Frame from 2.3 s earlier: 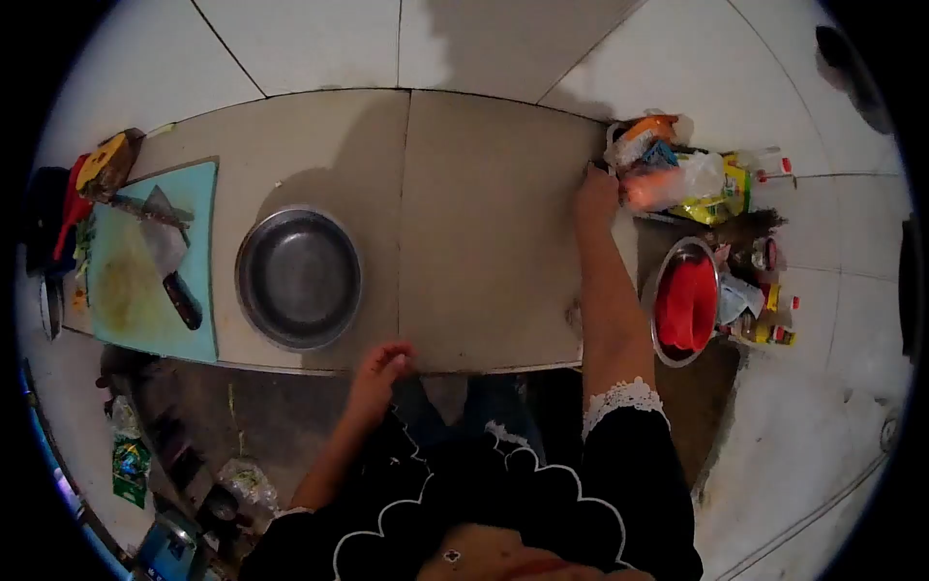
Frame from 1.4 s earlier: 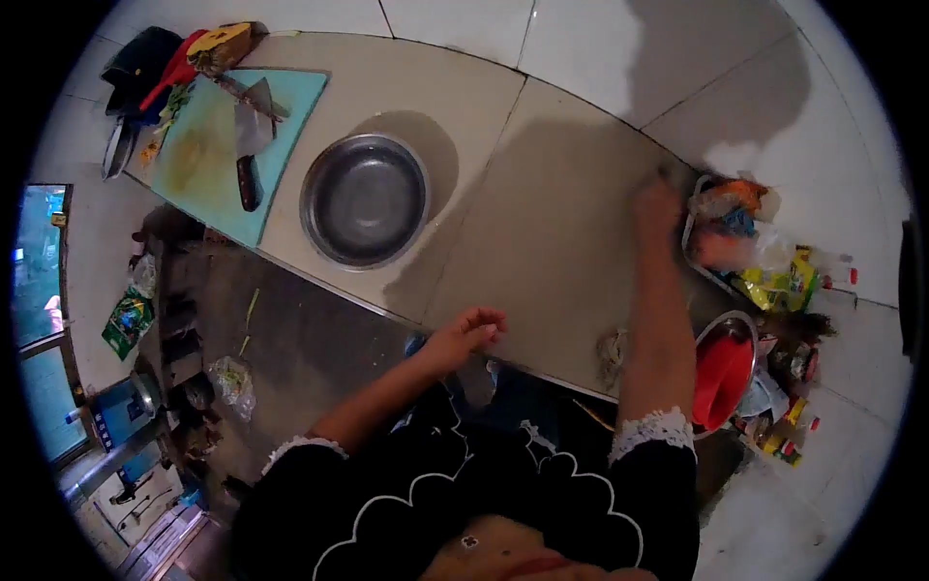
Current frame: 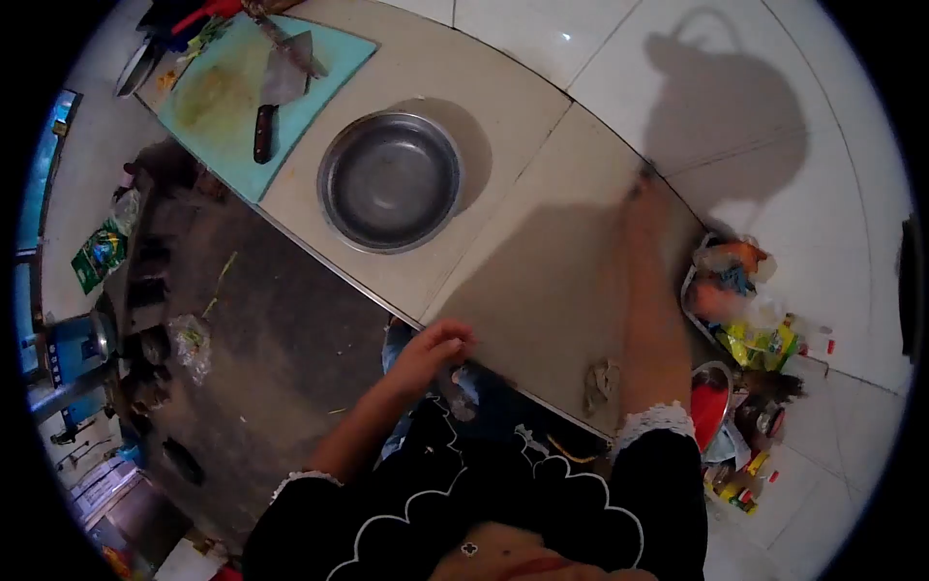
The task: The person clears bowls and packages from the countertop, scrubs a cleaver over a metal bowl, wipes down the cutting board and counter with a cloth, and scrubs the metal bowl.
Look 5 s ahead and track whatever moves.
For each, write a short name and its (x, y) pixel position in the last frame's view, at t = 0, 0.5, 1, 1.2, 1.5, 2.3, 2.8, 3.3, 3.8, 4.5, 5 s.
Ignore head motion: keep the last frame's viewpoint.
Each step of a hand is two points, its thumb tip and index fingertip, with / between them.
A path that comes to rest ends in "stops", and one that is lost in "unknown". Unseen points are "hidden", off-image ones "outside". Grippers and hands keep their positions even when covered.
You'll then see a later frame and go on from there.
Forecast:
steel wool scrubber: (643, 174) (522, 127) (440, 75) (537, 78) (587, 206) (465, 300) (512, 334) (498, 314) (485, 280) (426, 179) (421, 170)
small beige cloth: (599, 386) (599, 386) (599, 386) (599, 386) (599, 386) (599, 386) (599, 386) (599, 386) (546, 313) (567, 334) (518, 323)
left hand: (458, 342)/(468, 331) (403, 278)/(417, 275) (353, 232)/(361, 238) (350, 225)/(360, 233) (358, 226)/(363, 239) (381, 265)/(383, 270) (413, 280)/(416, 283) (496, 333)/(516, 311) (505, 297)/(521, 283) (465, 192)/(475, 167) (455, 182)/(465, 157)
right hand: (613, 172)/(614, 161) (525, 153)/(520, 132) (444, 80)/(435, 73) (525, 91)/(520, 82) (581, 220)/(584, 208) (470, 332)/(470, 310) (513, 363)/(521, 343) (577, 363)/(592, 355) (545, 341)/(560, 322) (557, 343)/(567, 328) (509, 339)/(521, 327)

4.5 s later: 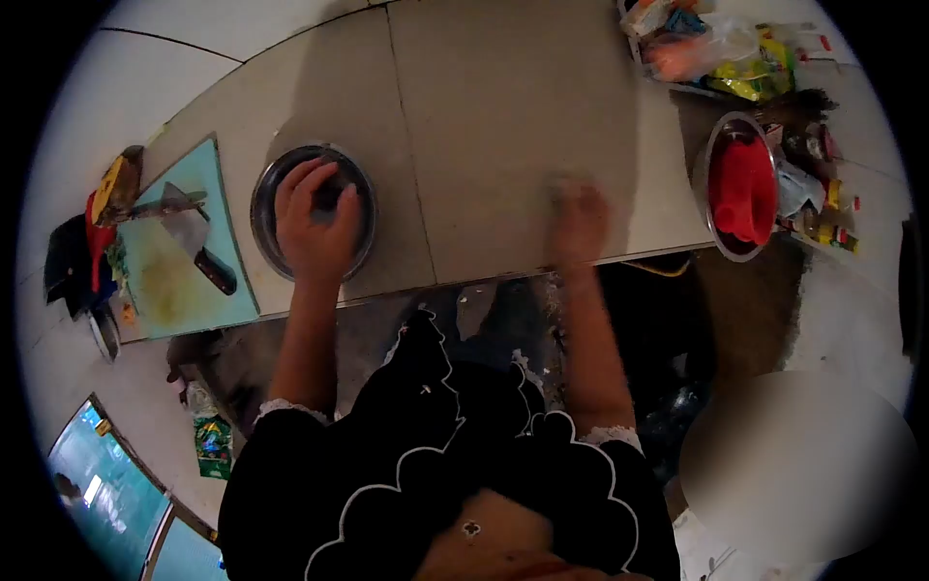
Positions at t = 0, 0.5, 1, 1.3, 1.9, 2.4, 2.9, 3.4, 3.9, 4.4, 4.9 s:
round metal bowl: (314, 211) (314, 211) (314, 211) (314, 211) (314, 211) (314, 211) (315, 215) (330, 209) (273, 297) (254, 376) (264, 411)
steel wool scrubber: (327, 196) (317, 195) (349, 190) (334, 203) (334, 225) (301, 254) (248, 435) stops
small beige cloth: (566, 189) (516, 214) (399, 175) (608, 89) (555, 18) (405, 171) (411, 184) (376, 31) (273, 153) (337, 134) (303, 300)
left hand: (348, 188)/(333, 166) (332, 192)/(317, 169) (358, 181)/(344, 159) (331, 186)/(316, 168) (318, 214)/(298, 200) (288, 259)/(263, 253) (289, 265)/(254, 270) (312, 270)/(310, 260) (269, 361)/(265, 351) (273, 421)/(269, 414) (289, 445)/(288, 439)
right hand: (561, 206)/(559, 186) (518, 236)/(518, 218) (407, 201)/(402, 177) (578, 100)/(584, 82) (551, 25)/(555, 6) (418, 181)/(388, 180) (410, 185)/(386, 181) (381, 45)/(367, 30) (277, 161)/(263, 156) (348, 152)/(326, 141) (311, 312)/(288, 303)

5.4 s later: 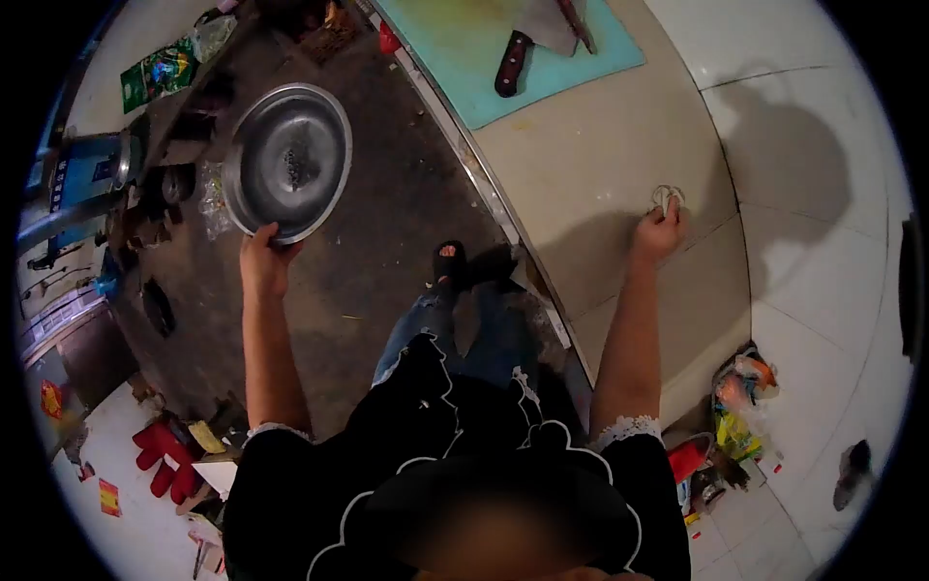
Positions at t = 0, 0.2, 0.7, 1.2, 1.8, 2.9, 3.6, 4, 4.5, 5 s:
round metal bowl: (287, 163) (283, 163) (288, 151) (321, 150) (317, 153) (351, 133) (418, 118) (425, 121) (396, 150) (474, 196)
small beige cloth: (666, 199) (622, 141) (563, 179) (493, 167) (491, 140) (494, 156) (655, 386) (653, 355) (564, 232) (719, 236)
left hand: (272, 223)/(270, 213) (266, 224)/(265, 213) (271, 210)/(272, 198) (297, 203)/(298, 194) (294, 209)/(292, 196) (314, 184)/(318, 174) (370, 162)/(372, 159) (372, 168)/(375, 159) (349, 199)/(350, 185) (418, 236)/(415, 215)
right hand: (662, 203)/(672, 187) (612, 153)/(616, 134) (560, 201)/(564, 179) (502, 188)/(499, 167) (496, 155)/(489, 133) (498, 182)/(505, 155) (666, 398)/(667, 395) (649, 357)/(668, 360) (573, 240)/(581, 220) (718, 237)/(732, 233)

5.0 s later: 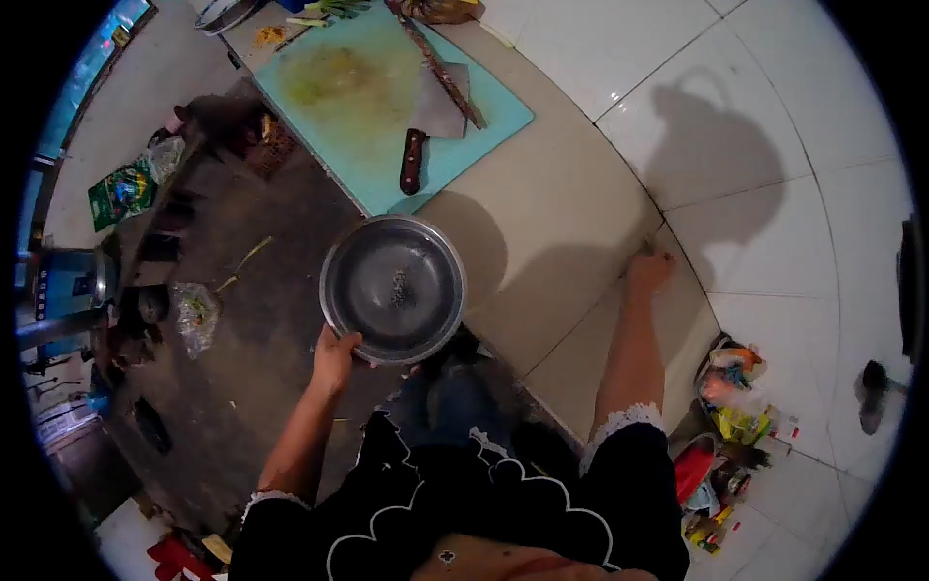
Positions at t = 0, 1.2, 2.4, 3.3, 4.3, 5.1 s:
round metal bowl: (393, 289) (499, 254) (511, 242) stops
steel wool scrubber: (398, 285) (398, 285) hidden hidden (521, 241) (469, 225)
small beige cloth: (647, 250) (572, 185) (498, 240) (490, 227) (490, 227) hidden
cleaver with dark wooden handle: (436, 113) (436, 113) (436, 113) (449, 108) (359, 133) (490, 202)
left hand: (355, 334)/(351, 315) (466, 297)/(457, 278) (336, 232)/(336, 220) (449, 132)/(427, 110) (308, 164)/(320, 153) (436, 254)/(446, 239)
right hand: (648, 251)/(661, 241) (573, 186)/(575, 170) (525, 263)/(527, 241) (545, 247)/(541, 235) (517, 248)/(533, 230) (482, 242)/(489, 223)

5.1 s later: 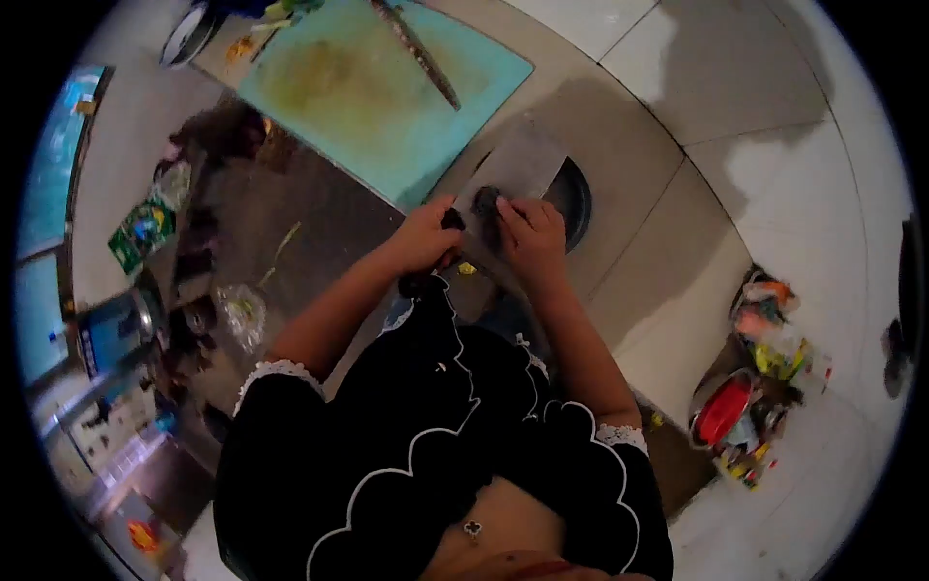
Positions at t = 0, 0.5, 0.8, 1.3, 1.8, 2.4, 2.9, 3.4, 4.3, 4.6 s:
steel wool scrubber: (488, 203) (517, 212) (472, 229) (488, 237) (537, 176) (478, 233) (479, 232) (465, 223) (563, 195) (539, 201)
cleaver with dark wooden handle: (505, 177) (510, 216) (511, 190) (490, 184) (505, 210) (495, 183) (487, 179) (486, 171) (473, 220) (473, 213)
left hand: (462, 239)/(469, 221) (492, 279)/(490, 262) (487, 272)/(488, 254) (478, 257)/(481, 232) (486, 277)/(491, 251) (492, 257)/(489, 234) (486, 255)/(484, 232) (482, 261)/(478, 237) (454, 296)/(449, 267) (424, 282)/(437, 248)
right hand: (504, 219)/(507, 200) (525, 202)/(521, 189) (491, 229)/(481, 218) (509, 239)/(503, 225) (549, 186)/(550, 173) (497, 238)/(494, 227) (504, 240)/(500, 227) (488, 232)/(482, 217) (563, 189)/(565, 175) (545, 208)/(540, 196)

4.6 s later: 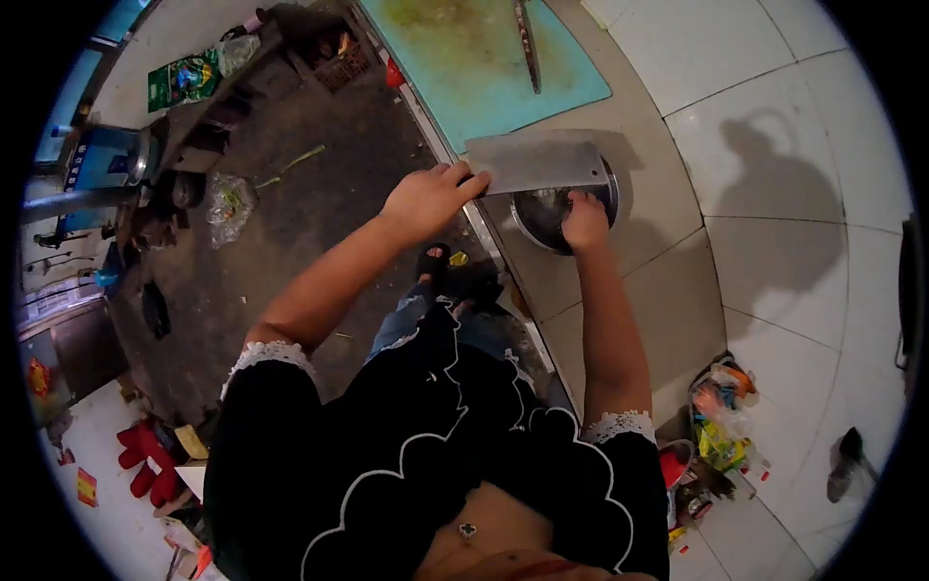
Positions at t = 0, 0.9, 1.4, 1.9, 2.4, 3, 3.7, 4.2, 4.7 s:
steel wool scrubber: (570, 199) (581, 171) (569, 184) (521, 162) (527, 171) (579, 211) hidden hidden hidden
cleaver with dark wooden handle: (525, 164) (528, 199) (534, 190) (548, 190) (537, 191) (520, 168) (520, 150) (533, 145) (550, 141)
left hand: (454, 201)/(483, 175) (485, 237)/(482, 220) (487, 232)/(482, 213) (488, 227)/(485, 210) (484, 224)/(480, 210) (458, 196)/(459, 184) (455, 163)/(457, 153) (482, 161)/(474, 145) (515, 151)/(494, 164)
right hand: (572, 208)/(573, 196) (585, 174)/(590, 165) (569, 186)/(575, 178) (530, 171)/(533, 162) (545, 180)/(548, 172) (581, 214)/(589, 204) (607, 171)/(598, 159) (606, 203)/(600, 198) (579, 157)/(570, 141)

